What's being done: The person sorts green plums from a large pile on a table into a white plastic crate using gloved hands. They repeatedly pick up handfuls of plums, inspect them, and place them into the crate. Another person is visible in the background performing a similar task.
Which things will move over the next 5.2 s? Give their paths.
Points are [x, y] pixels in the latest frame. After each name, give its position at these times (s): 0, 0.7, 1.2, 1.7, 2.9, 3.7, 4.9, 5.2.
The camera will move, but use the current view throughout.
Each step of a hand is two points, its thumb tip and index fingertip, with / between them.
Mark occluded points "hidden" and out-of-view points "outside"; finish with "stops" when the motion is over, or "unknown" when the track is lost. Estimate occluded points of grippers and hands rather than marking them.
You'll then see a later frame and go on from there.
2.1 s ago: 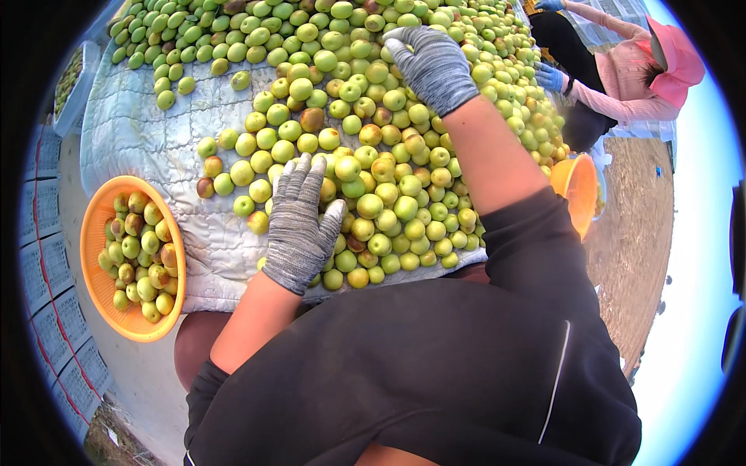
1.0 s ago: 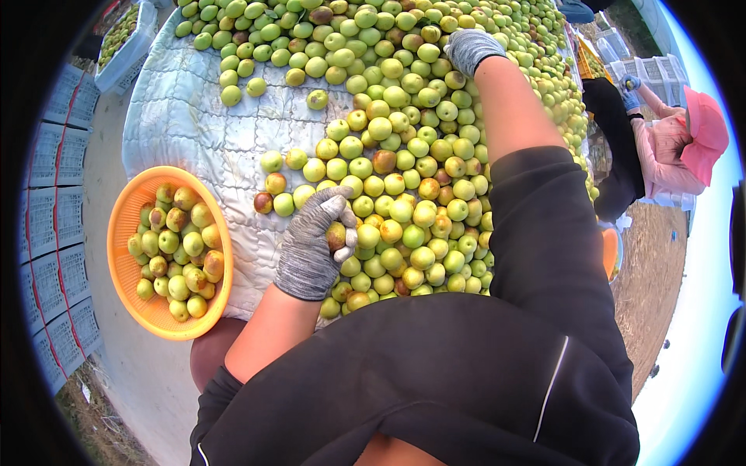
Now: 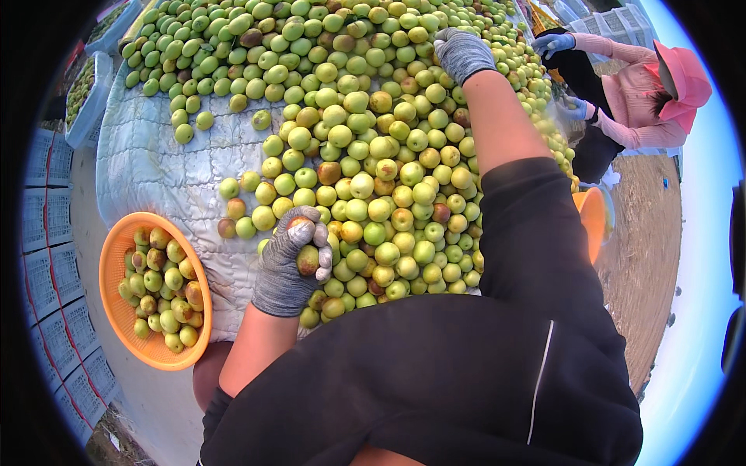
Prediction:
yellow-green plum with brown patch: [308, 260] [310, 259] [306, 258] [302, 248] [333, 291] [271, 370] hidden hidden
yellow plum with red blush: [300, 225] [292, 236] [289, 235] [281, 228] [302, 283] [251, 362] hidden hidden
red-mottled plum: hidden [316, 223] [314, 221] [305, 212] [327, 260] [265, 352] hidden hidden
left hand: [300, 223]/[315, 215] [270, 219]/[314, 194] [266, 216]/[310, 192] [258, 209]/[297, 188] [276, 267]/[308, 228] [227, 353]/[250, 336] [480, 465]/[495, 434] [380, 411]/[374, 388]
right hand: [429, 43]/[435, 43] [352, 126]/[351, 123] [324, 117]/[321, 112] [357, 162]/[359, 156] [417, 226]/[411, 203] [364, 357]/[354, 347] [391, 339]/[381, 327] [391, 365]/[383, 348]

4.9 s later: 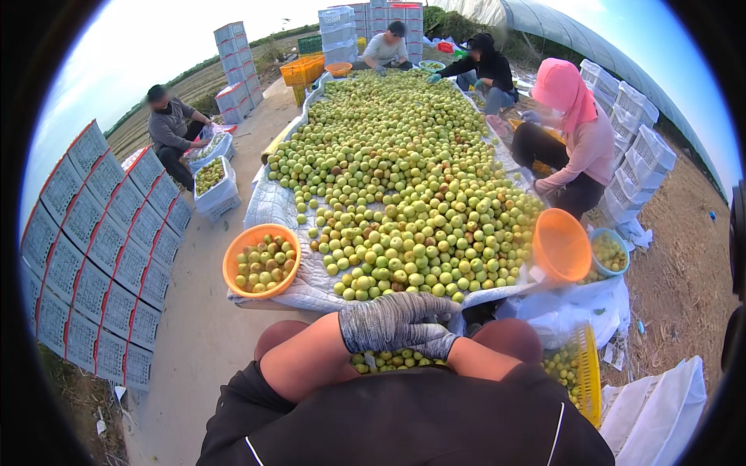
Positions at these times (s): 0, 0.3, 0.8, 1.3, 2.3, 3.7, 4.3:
handful of green plums: hidden hidden hidden [384, 293] [394, 309] hidden hidden
left hand: [440, 333]/[453, 312] [385, 364]/[385, 354] [377, 338]/[377, 336] [337, 283]/[333, 270] [391, 321]/[390, 292] [365, 286]/[356, 269] [363, 283]/[357, 267]
right hand: [411, 342]/[403, 332] [409, 365]/[406, 356] [433, 360]/[429, 352] [411, 331]/[411, 324] [403, 324]/[397, 298] [391, 239]/[391, 228] [393, 305]/[387, 277]

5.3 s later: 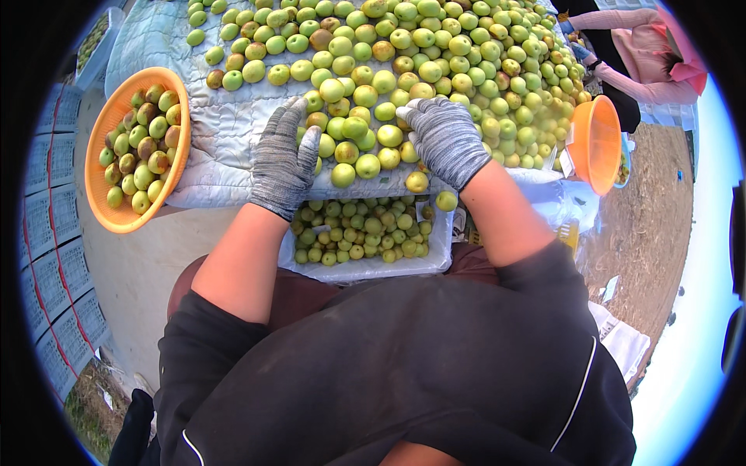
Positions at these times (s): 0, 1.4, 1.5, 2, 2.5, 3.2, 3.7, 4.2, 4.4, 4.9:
right hand: [415, 129]/[407, 116] [411, 114]/[422, 80] [382, 136]/[392, 97] [414, 128]/[416, 105] [456, 107]/[445, 102] [400, 122]/[405, 102] [469, 137]/[485, 114] [488, 129]/[511, 117] [423, 124]/[447, 100] [477, 80]/[497, 58]

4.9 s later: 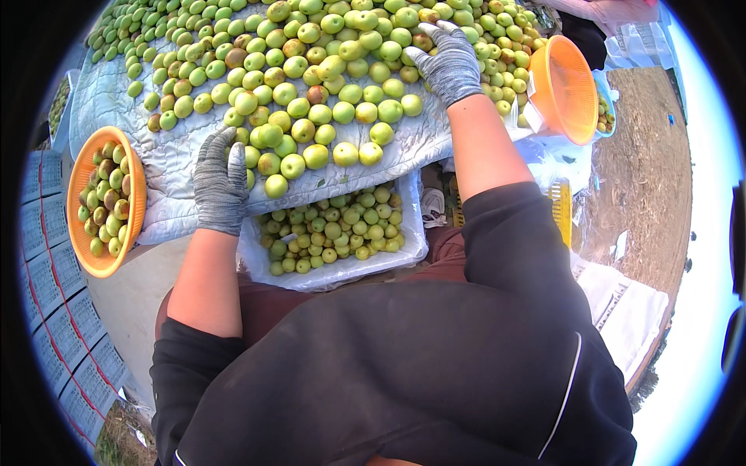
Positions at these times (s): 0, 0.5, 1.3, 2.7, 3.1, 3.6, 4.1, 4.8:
brownish green plum: hidden [367, 77] [229, 161] hidden hidden hidden hidden hidden
handful of green plums: hidden hidden [273, 145] [286, 128] [297, 164] hidden hidden hidden
left hand: [236, 146]/[232, 132] [241, 145]/[233, 131] [252, 168]/[239, 135] [248, 137]/[230, 106] [290, 191]/[276, 140] [246, 160]/[224, 133] [250, 157]/[227, 131] [253, 153]/[230, 130]
right hand: [408, 50]/[424, 23] [339, 85]/[351, 51] [309, 159]/[311, 68] [292, 71]/[281, 49] [327, 172]/[308, 141] [319, 89]/[320, 64] [377, 35]/[388, 21] [511, 107]/[513, 106]

